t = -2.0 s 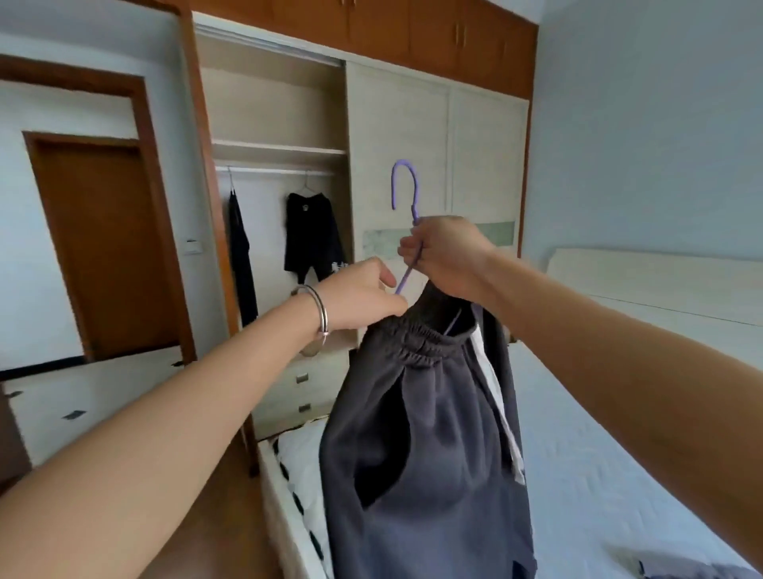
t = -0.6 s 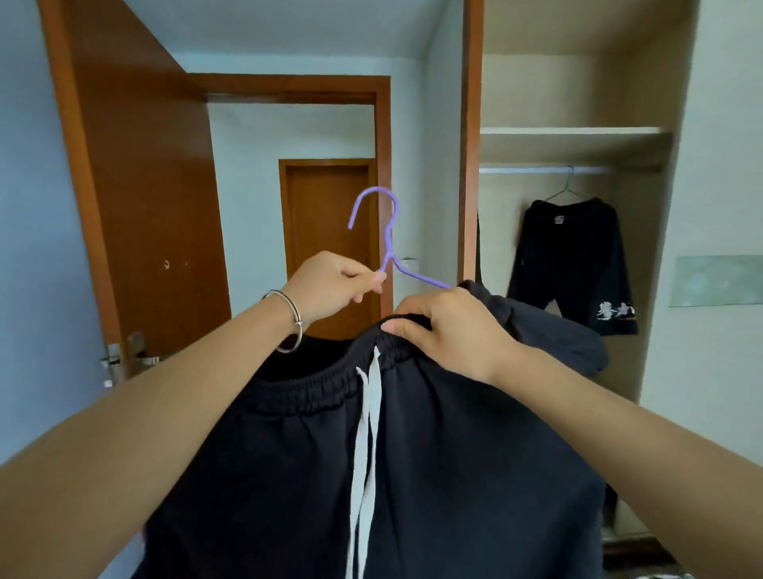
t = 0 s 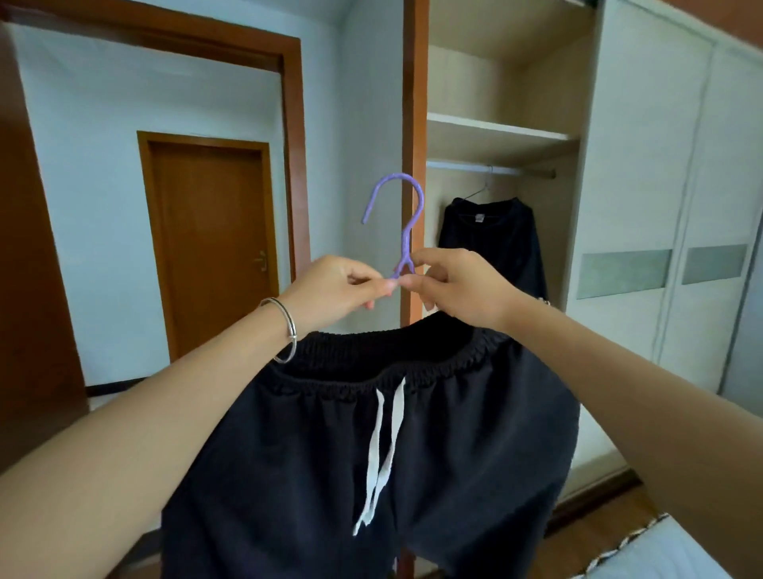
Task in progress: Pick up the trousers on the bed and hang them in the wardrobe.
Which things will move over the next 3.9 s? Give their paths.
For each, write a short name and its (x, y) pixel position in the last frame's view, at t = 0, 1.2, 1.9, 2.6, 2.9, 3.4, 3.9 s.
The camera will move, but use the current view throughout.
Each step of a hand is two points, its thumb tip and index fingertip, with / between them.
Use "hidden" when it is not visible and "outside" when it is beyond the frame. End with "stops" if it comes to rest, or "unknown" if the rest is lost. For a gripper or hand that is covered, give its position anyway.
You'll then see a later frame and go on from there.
dark drawstring trousers on purple hanger: (381, 454) (530, 352) (532, 319) (500, 249) (486, 245) (482, 246) (479, 254)
left hand: (399, 274)/(399, 291) (494, 250)/(493, 257) (497, 227)/(495, 235) (496, 211)/(488, 200) (494, 214)/(486, 205) (507, 223)/(502, 215) (505, 225)/(503, 221)
right hand: (396, 278)/(396, 286) (509, 236)/(506, 242) (530, 250)/(534, 260) (507, 199)/(513, 204) (491, 193)/(500, 193) (495, 197)/(499, 200) (498, 199)/(498, 199)

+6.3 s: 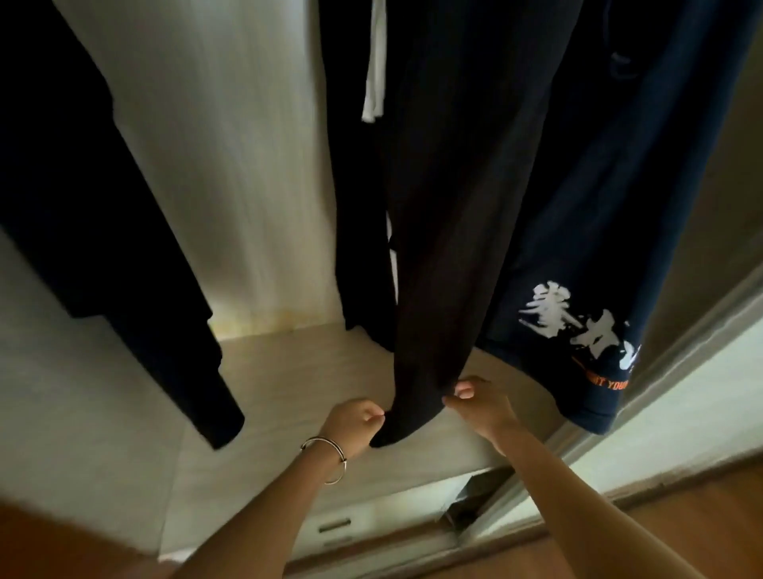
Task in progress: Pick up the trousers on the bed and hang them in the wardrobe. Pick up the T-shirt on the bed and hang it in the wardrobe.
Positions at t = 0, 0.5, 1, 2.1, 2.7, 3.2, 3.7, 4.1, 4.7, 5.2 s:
dark drawstring trousers on purple hanger: (441, 179) (417, 297) stops

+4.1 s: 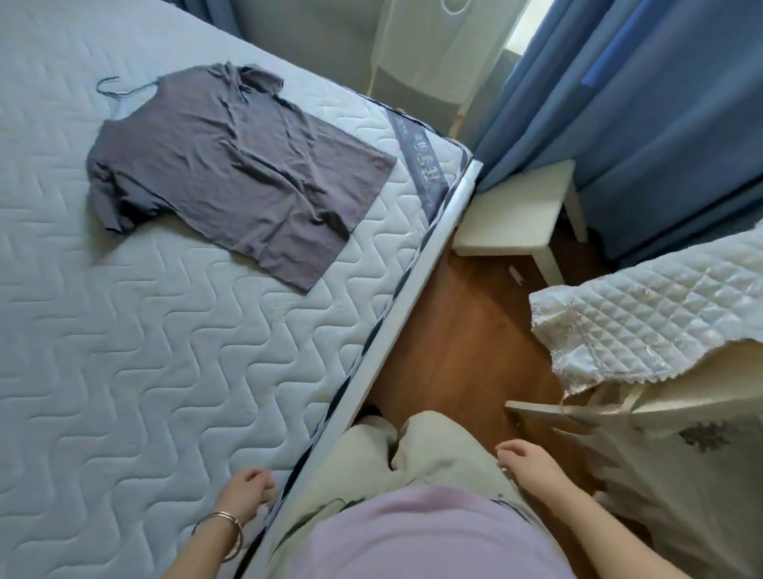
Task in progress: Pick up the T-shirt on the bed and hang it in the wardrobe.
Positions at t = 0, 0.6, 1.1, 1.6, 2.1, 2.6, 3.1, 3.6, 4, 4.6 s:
grey-purple T-shirt on blue hanger: (238, 167) (238, 167) (238, 167) (238, 167) (193, 147) (208, 136) (202, 82) outside hidden hidden
left hand: (265, 478)/(272, 486) (288, 434)/(287, 435) (234, 213)/(229, 218) (192, 186)/(175, 185) (198, 194)/(175, 186) (190, 188)/(173, 187) (178, 118)/(158, 114) outside outside unknown
right hand: (500, 456)/(492, 453) (456, 302)/(452, 307) (334, 163)/(332, 170) (168, 113)/(160, 109) (139, 100)/(128, 93) (145, 103)/(157, 109) (144, 39)/(139, 48) outside unknown

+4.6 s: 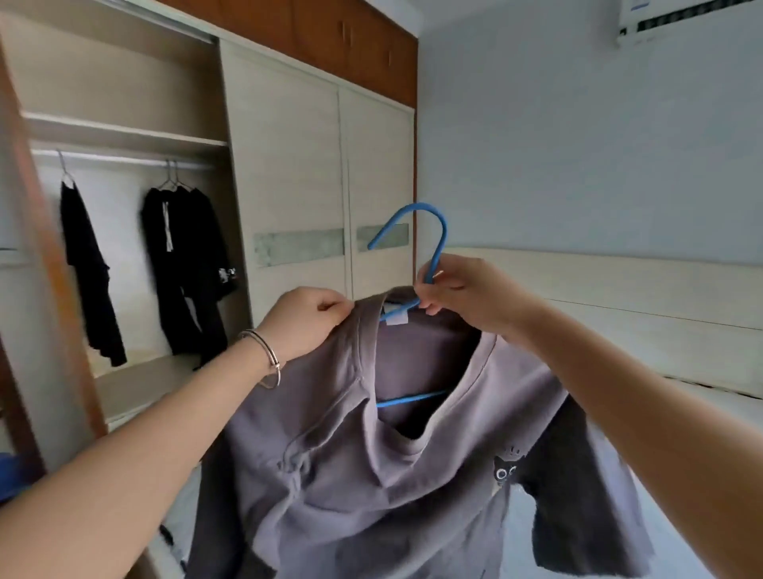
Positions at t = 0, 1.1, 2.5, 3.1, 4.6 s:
grey-purple T-shirt on blue hanger: (405, 466) (72, 403) outside (72, 338) (157, 274)
left hand: (350, 299)/(356, 306) outside outside (38, 267)/(44, 270) (144, 226)/(148, 228)
right hand: (416, 289)/(413, 292) outside outside (56, 251)/(55, 259) (159, 237)/(156, 241)

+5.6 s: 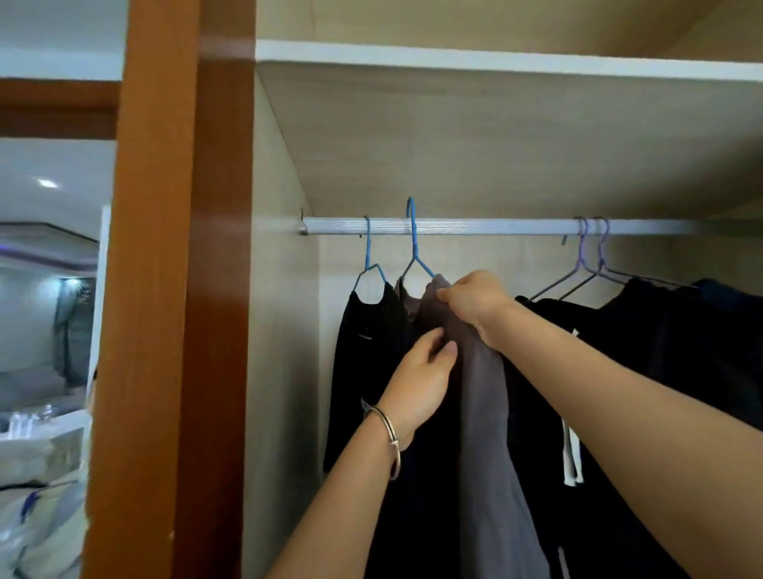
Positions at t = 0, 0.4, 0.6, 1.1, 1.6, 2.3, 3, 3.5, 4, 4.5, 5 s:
dark drawstring trousers on purple hanger: (596, 442) (596, 442) (596, 442) (596, 442) (596, 442) (596, 442) (741, 416) (662, 394) (519, 394) (456, 404) (483, 407)
grey-purple T-shirt on blue hanger: (465, 436) (437, 446) (432, 457) (420, 515) (423, 524) (458, 532) (472, 400) stops
navy printed shorts on purple hanger: (709, 358) (709, 358) (709, 358) (709, 358) (709, 358) (709, 358) outside outside (613, 390) (552, 392) (589, 404)
left hand: (456, 337)/(450, 319) (452, 353)/(454, 339) (457, 365)/(462, 341) (433, 449)/(428, 448) (430, 571)/outside outside (663, 286)/(657, 289) (613, 286)/(603, 290) (483, 277)/(493, 281) (448, 279)/(458, 284) (443, 263)/(436, 269)
right hand: (435, 284)/(438, 302) (420, 295)/(420, 308) (408, 303)/(406, 316) (419, 379)/(422, 373) (429, 508)/(431, 510) outside (697, 286)/(696, 296) (653, 298)/(633, 301) (521, 298)/(504, 300) (475, 297)/(484, 301) (491, 303)/(490, 310)

